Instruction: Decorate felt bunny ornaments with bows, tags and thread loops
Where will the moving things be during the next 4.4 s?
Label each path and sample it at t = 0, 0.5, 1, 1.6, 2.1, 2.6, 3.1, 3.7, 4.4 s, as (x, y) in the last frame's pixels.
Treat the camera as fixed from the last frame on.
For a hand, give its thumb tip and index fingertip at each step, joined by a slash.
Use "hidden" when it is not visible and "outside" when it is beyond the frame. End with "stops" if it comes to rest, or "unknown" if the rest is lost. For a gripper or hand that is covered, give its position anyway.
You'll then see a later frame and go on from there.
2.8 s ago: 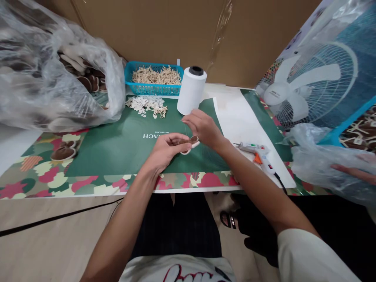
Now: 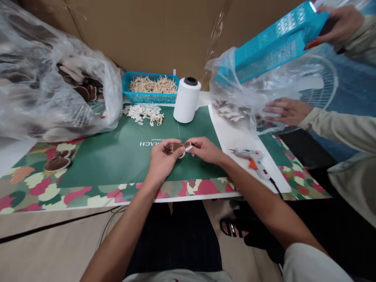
brown felt bunny with white edge: (183, 149) (179, 150) (176, 152) (180, 151) (167, 140) (173, 132) (172, 143) (180, 180) (187, 214)
left hand: (189, 148)/(182, 143) (186, 148)/(180, 145) (186, 150)/(180, 146) (187, 153)/(179, 145) (171, 137)/(160, 132) (176, 121)/(168, 122) (176, 139)/(162, 136) (178, 173)/(177, 175) (179, 213)/(184, 208)
right hand: (184, 149)/(187, 153) (186, 153)/(187, 161) (187, 150)/(186, 152) (181, 139)/(184, 143) (168, 125)/(167, 132) (169, 121)/(171, 127) (184, 147)/(185, 137) (186, 170)/(178, 171) (194, 201)/(183, 199)

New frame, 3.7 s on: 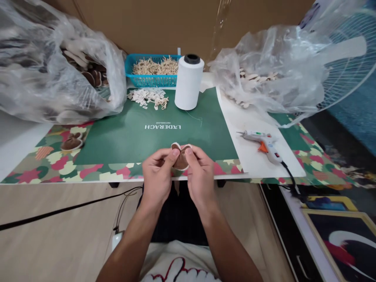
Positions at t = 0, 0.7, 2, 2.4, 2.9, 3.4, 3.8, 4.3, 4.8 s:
brown felt bunny with white edge: (181, 157) (186, 184) (182, 202) (182, 199) (180, 197) (177, 193) (181, 201) (181, 230) (174, 198)
left hand: (179, 149)/(178, 153) (177, 183)/(183, 181) (175, 208)/(179, 201) (183, 206)/(181, 195) (183, 210)/(178, 194) (181, 200)/(177, 189) (184, 207)/(180, 199) (188, 231)/(179, 220) (177, 204)/(174, 197)
right hand: (186, 148)/(179, 149) (194, 175)/(184, 174) (186, 201)/(186, 192) (190, 188)/(180, 188) (186, 196)/(177, 190) (186, 195)/(175, 191) (185, 192)/(176, 201) (175, 217)/(173, 216) (181, 203)/(173, 197)

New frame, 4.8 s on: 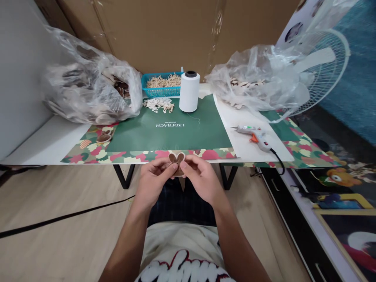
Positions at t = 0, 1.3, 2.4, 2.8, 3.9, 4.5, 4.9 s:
brown felt bunny with white edge: (177, 164) (181, 165) (151, 156) (84, 146) (88, 138) stops
left hand: (179, 165)/(177, 163) (182, 171)/(183, 169) (150, 162)/(151, 159) (85, 147)/(79, 144) (67, 156)/(75, 156) (162, 142)/(164, 138) (165, 143)/(165, 138)
right hand: (181, 161)/(177, 162) (183, 165)/(180, 166) (172, 171)/(173, 166) (178, 169)/(179, 166) unknown

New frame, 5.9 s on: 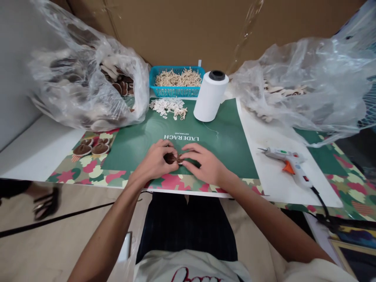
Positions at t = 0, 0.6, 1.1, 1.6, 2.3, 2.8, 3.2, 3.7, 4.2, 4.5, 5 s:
brown felt bunny with white edge: (172, 158) (175, 159) (184, 147) (197, 124) (196, 120) (198, 123) (197, 122) (199, 121) (200, 123) (198, 122) (196, 121)
left hand: (176, 162)/(177, 161) (176, 162)/(174, 163) (188, 152)/(185, 149) (203, 128)/(199, 126) (202, 124)/(200, 120) (203, 127)/(201, 122) (202, 127)/(201, 124) (204, 124)/(201, 120) (205, 128)/(202, 123) (204, 125)/(200, 121) (203, 126)/(201, 120)
right hand: (186, 160)/(181, 159) (204, 127)/(204, 130) (210, 144)/(211, 149) (214, 136)/(208, 140) (203, 134)/(202, 139) (208, 118)/(204, 123) (206, 129)/(202, 134) (203, 128)/(203, 133) (208, 117)/(204, 123) (212, 118)/(207, 120) (204, 118)/(202, 122)

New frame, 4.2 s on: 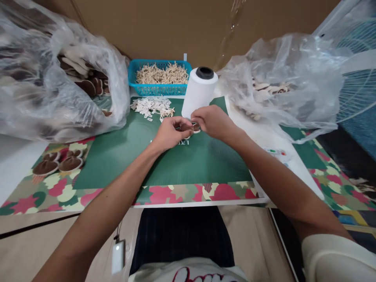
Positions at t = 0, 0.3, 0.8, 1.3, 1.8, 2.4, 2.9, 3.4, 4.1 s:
brown felt bunny with white edge: (189, 128) (187, 126) (185, 125) (181, 127) (175, 125) (172, 120) (183, 148) (197, 192) outside
left hand: (195, 133)/(192, 127) (194, 130)/(190, 125) (192, 130)/(190, 124) (185, 127)/(179, 122) (182, 118)/(176, 118) (173, 111)/(167, 112) (188, 141)/(176, 141) (203, 197)/(197, 186) outside/(225, 270)
right hand: (197, 120)/(194, 127) (202, 122)/(197, 123) (194, 121)/(192, 125) (179, 110)/(179, 118) (177, 115)/(175, 115) (175, 112)/(175, 119) (193, 149)/(191, 141) (206, 190)/(198, 187) (238, 275)/(228, 281)

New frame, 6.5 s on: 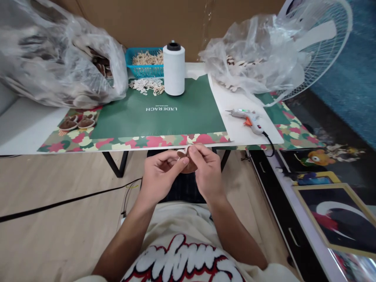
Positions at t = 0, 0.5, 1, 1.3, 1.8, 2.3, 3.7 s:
brown felt bunny with white edge: (186, 161) (181, 160) (185, 156) (179, 155) (178, 156) (174, 160) (80, 132)
left hand: (189, 160)/(188, 158) (179, 152)/(181, 158) (184, 157)/(185, 154) (182, 158)/(181, 155) (182, 159)/(180, 156) (176, 156)/(175, 161) (92, 141)/(93, 133)
right hand: (189, 147)/(184, 154) (184, 152)/(180, 153) (190, 150)/(182, 152) (183, 155)/(178, 152) (180, 151)/(176, 149) (179, 147)/(174, 154) (137, 132)/(134, 131)

